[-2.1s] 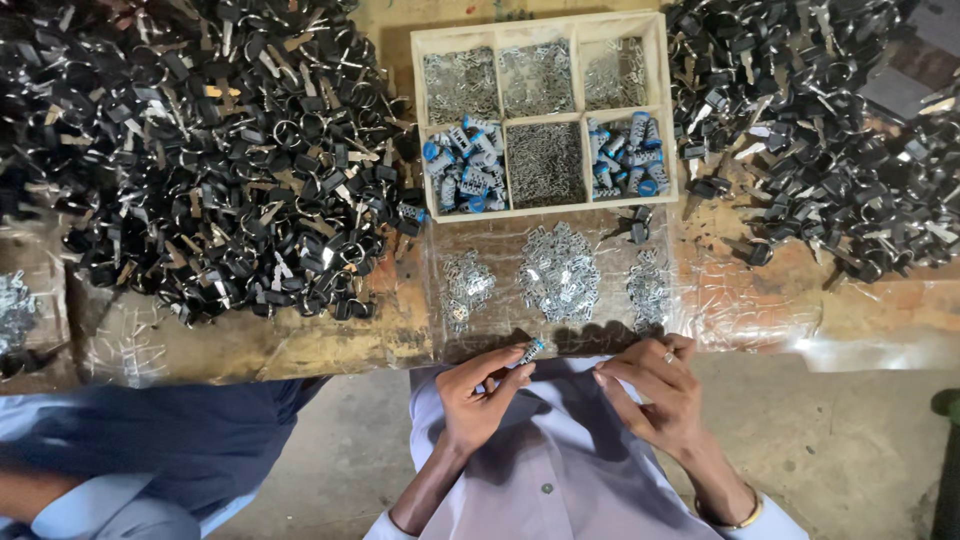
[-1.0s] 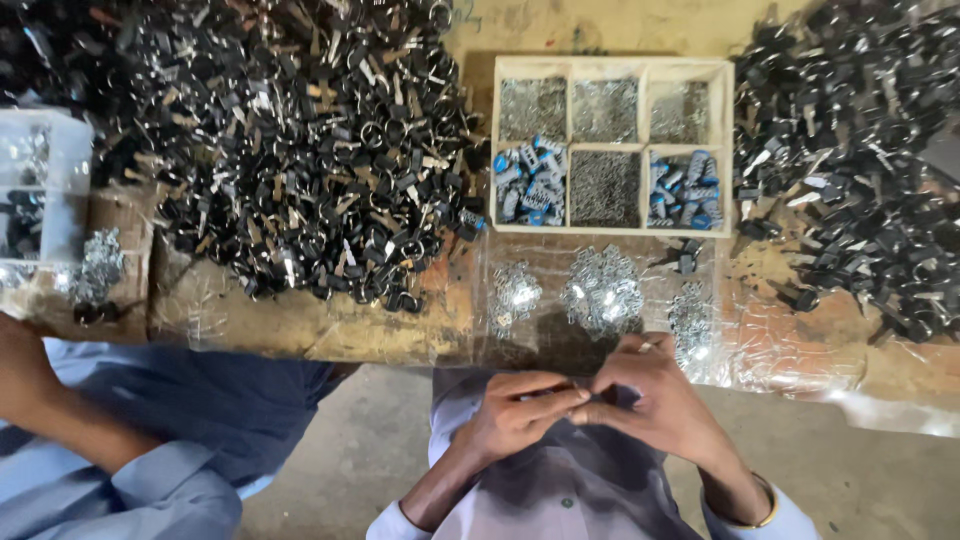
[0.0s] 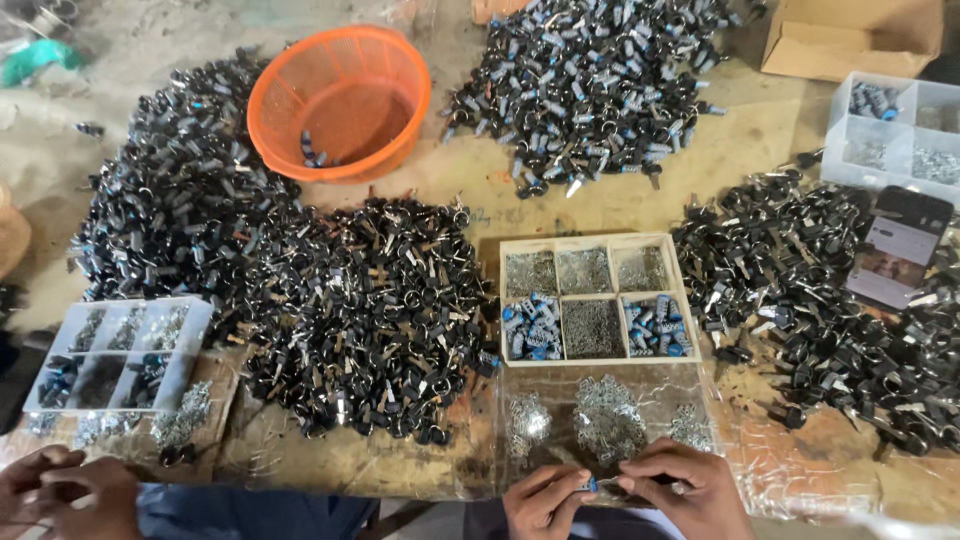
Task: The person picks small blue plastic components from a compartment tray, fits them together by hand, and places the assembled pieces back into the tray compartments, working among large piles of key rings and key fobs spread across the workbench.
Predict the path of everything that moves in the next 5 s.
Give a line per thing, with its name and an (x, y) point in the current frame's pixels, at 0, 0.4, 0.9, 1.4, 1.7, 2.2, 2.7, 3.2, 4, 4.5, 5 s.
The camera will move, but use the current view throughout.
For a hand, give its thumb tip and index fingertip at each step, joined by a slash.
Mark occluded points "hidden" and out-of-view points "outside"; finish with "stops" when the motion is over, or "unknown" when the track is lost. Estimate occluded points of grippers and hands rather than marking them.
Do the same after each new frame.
black-headed keys on ring: hidden hidden hidden hidden (822, 394) (690, 403) (686, 386) (670, 386) hidden hidden hidden
blue-capped lock cylinder: hidden hidden hidden hidden hidden hidden (639, 333) (601, 339) (571, 323) stops
left hand: (577, 485)/(583, 470) (585, 492)/(590, 476) (607, 495)/(592, 471) (606, 491)/(598, 470) (592, 433)/(596, 416) (614, 340)/(621, 336) (637, 343)/(633, 330) (602, 351)/(612, 324) (570, 335)/(567, 316) stops
right hand: (627, 483)/(627, 466) (609, 490)/(610, 480) (702, 430)/(694, 427) (799, 384)/(803, 365) (828, 390)/(835, 383) (683, 414)/(674, 392) (673, 385)/(674, 372) (665, 398)/(655, 381) (594, 334)/(595, 319) (592, 329)/(590, 318) (595, 322)/(595, 314)

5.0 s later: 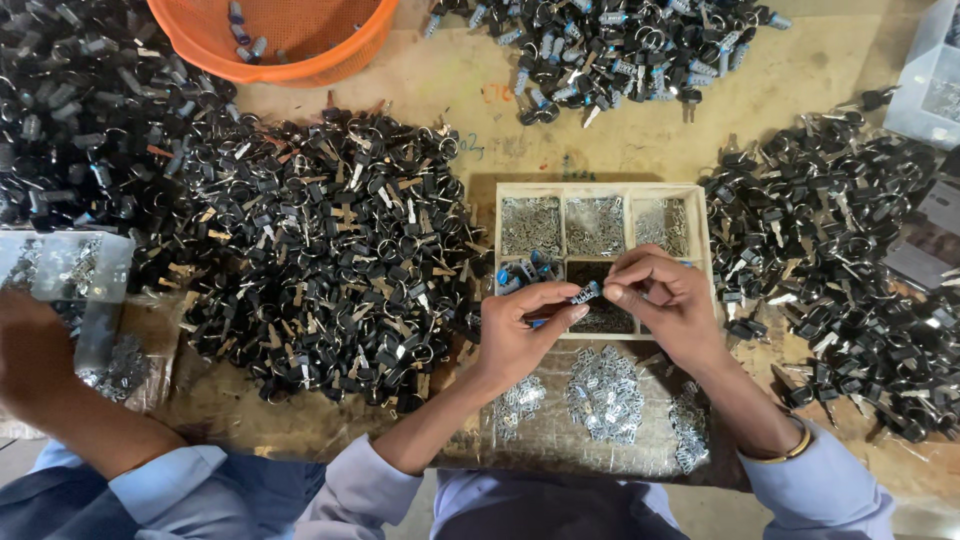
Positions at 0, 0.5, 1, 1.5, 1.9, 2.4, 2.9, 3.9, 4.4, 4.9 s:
right hand: (611, 293)/(612, 285) (606, 301)/(593, 286) (601, 299)/(588, 287) (603, 303)/(598, 291) (600, 303)/(591, 297) (599, 306)/(590, 296) (625, 293)/(622, 278) (609, 298)/(599, 286) (600, 306)/(591, 294) (662, 299)/(665, 283)

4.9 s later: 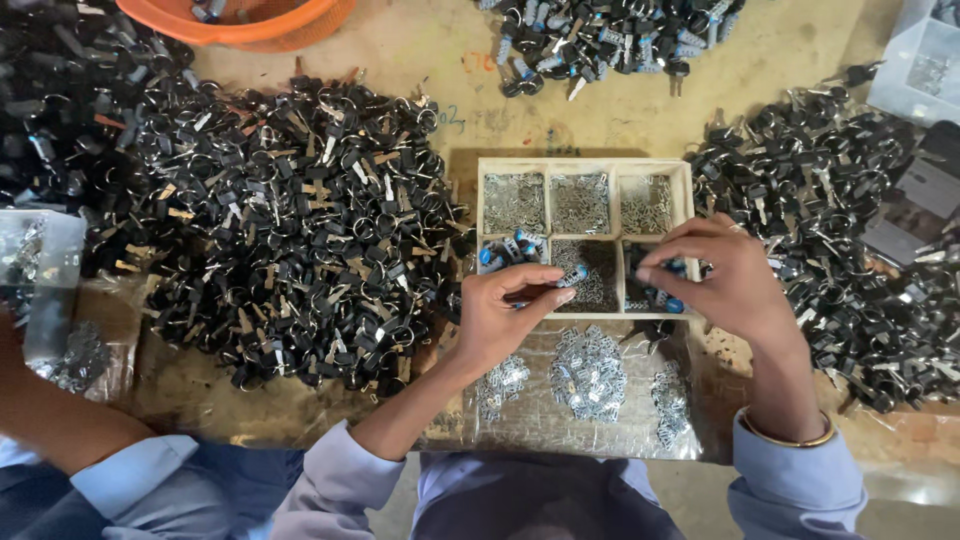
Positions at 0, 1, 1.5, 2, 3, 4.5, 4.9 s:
right hand: (644, 278)/(647, 262) (582, 284)/(576, 274) (578, 283)/(570, 275) (581, 282)/(572, 276) (589, 280)/(580, 267) (591, 273)/(589, 261) (582, 277)/(575, 265)

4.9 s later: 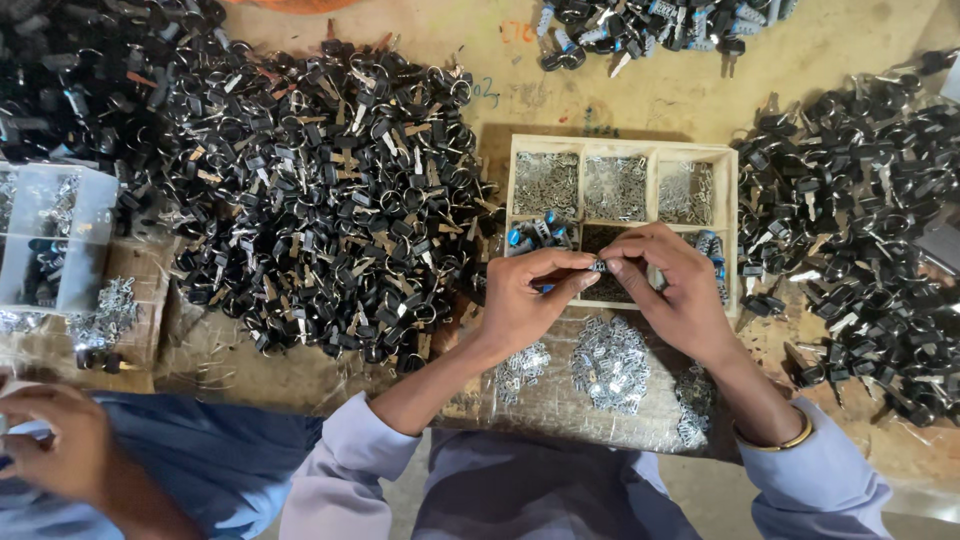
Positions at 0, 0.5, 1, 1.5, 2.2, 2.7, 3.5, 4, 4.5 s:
blue-capped lock cylinder: (598, 266) (603, 264) (603, 264) (601, 261) (600, 265) (552, 418) (575, 434) (583, 436) (586, 438)
blue-capped lock cylinder: (543, 288) (543, 286) (544, 287) (544, 285) hidden hidden (528, 464) (537, 469) (537, 469)
left hand: (590, 276)/(592, 258) (590, 277)/(591, 259) (588, 276)/(589, 259) (586, 274)/(588, 257) (585, 281)/(584, 263) (540, 430)/(533, 410) (568, 450)/(565, 428) (568, 450)/(571, 433) (575, 453)/(571, 438)
right hand: (614, 265)/(608, 252) (621, 270)/(621, 255) (623, 259)/(623, 248) (652, 256)/(637, 212) (695, 361)/(699, 350) (626, 456)/(650, 420) (619, 459)/(615, 444) (594, 449)/(604, 438) (607, 454)/(618, 445)

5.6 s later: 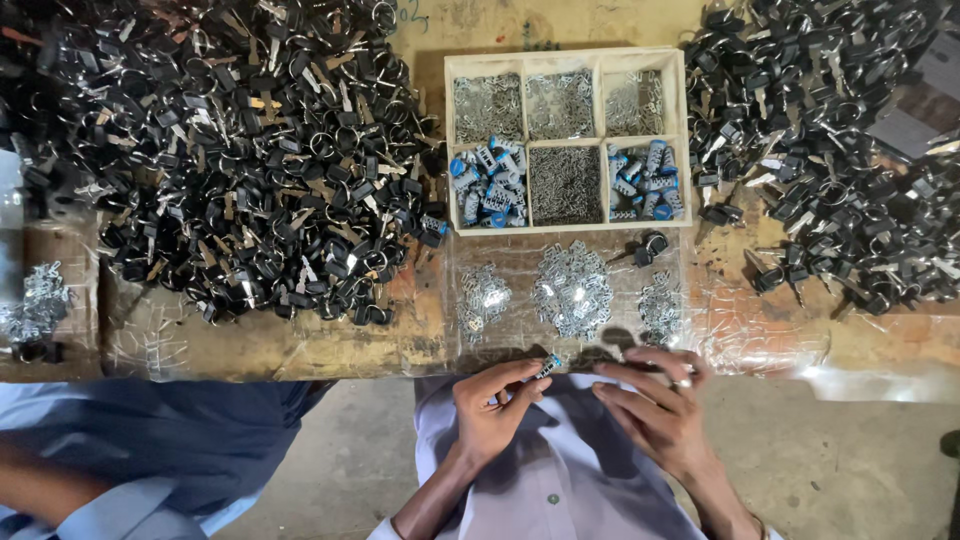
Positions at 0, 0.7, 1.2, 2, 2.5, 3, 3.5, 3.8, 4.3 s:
blue-capped lock cylinder: (549, 366) (547, 366) (562, 376) (540, 368) (547, 366) (490, 366) (517, 369) (538, 369) (544, 370)
blue-capped lock cylinder: (498, 399) (501, 398) (498, 399) (494, 401) (470, 408) (445, 416) (471, 407) (493, 403) hidden
left hand: (543, 383)/(537, 364) (544, 382)/(537, 362) (547, 393)/(550, 382) (536, 385)/(529, 365) (534, 386)/(532, 369) (486, 384)/(477, 367) (510, 387)/(504, 368) (534, 388)/(530, 365) (534, 390)/(534, 376)
right hand: (598, 397)/(599, 387) (573, 374)/(567, 357) (570, 390)/(580, 375) (584, 387)/(583, 373) (557, 383)/(568, 362) (524, 363)/(508, 332) (551, 396)/(549, 390) (563, 377)/(555, 363) (555, 392)/(558, 380)

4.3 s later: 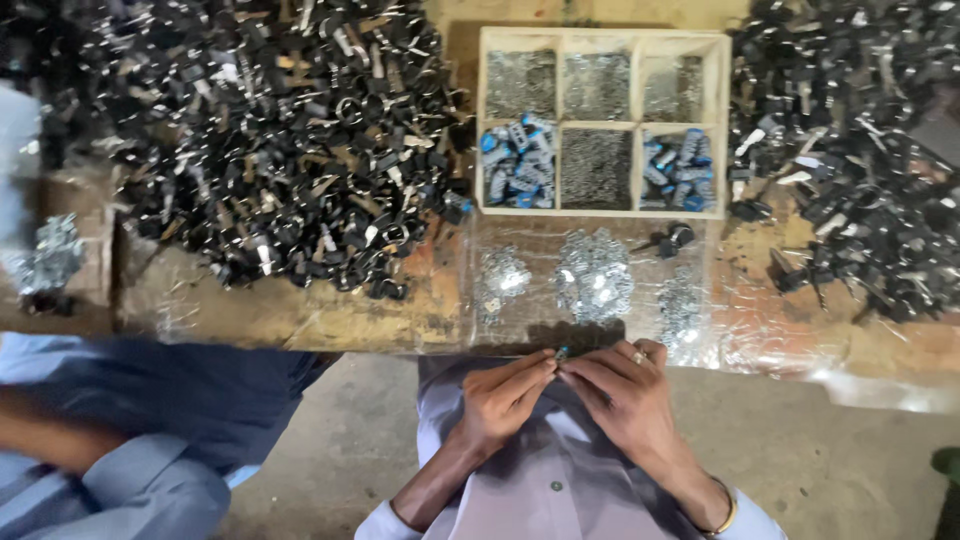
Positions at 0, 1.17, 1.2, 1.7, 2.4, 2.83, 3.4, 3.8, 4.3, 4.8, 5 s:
blue-capped lock cylinder: (559, 355) (559, 357) (559, 357) (560, 354) (565, 362) (557, 354) (558, 351) (560, 352) (565, 351) (571, 376) (569, 381)
left hand: (548, 374)/(548, 361) (551, 373)/(547, 354) (551, 373)/(547, 354) (555, 372)/(549, 350) (558, 377)/(553, 360) (549, 370)/(544, 343) (550, 368)/(545, 340) (552, 367)/(546, 337) (548, 367)/(551, 347) (561, 389)/(566, 374) (560, 385)/(567, 371)
right hand: (568, 378)/(572, 366) (634, 395)/(624, 369) (638, 403)/(621, 374) (592, 367)/(590, 357) (657, 361)/(671, 348) (630, 375)/(634, 356) (640, 374)/(659, 348) (646, 380)/(642, 377) (571, 370)/(580, 357) (572, 396)/(581, 371) (618, 310)/(614, 288)

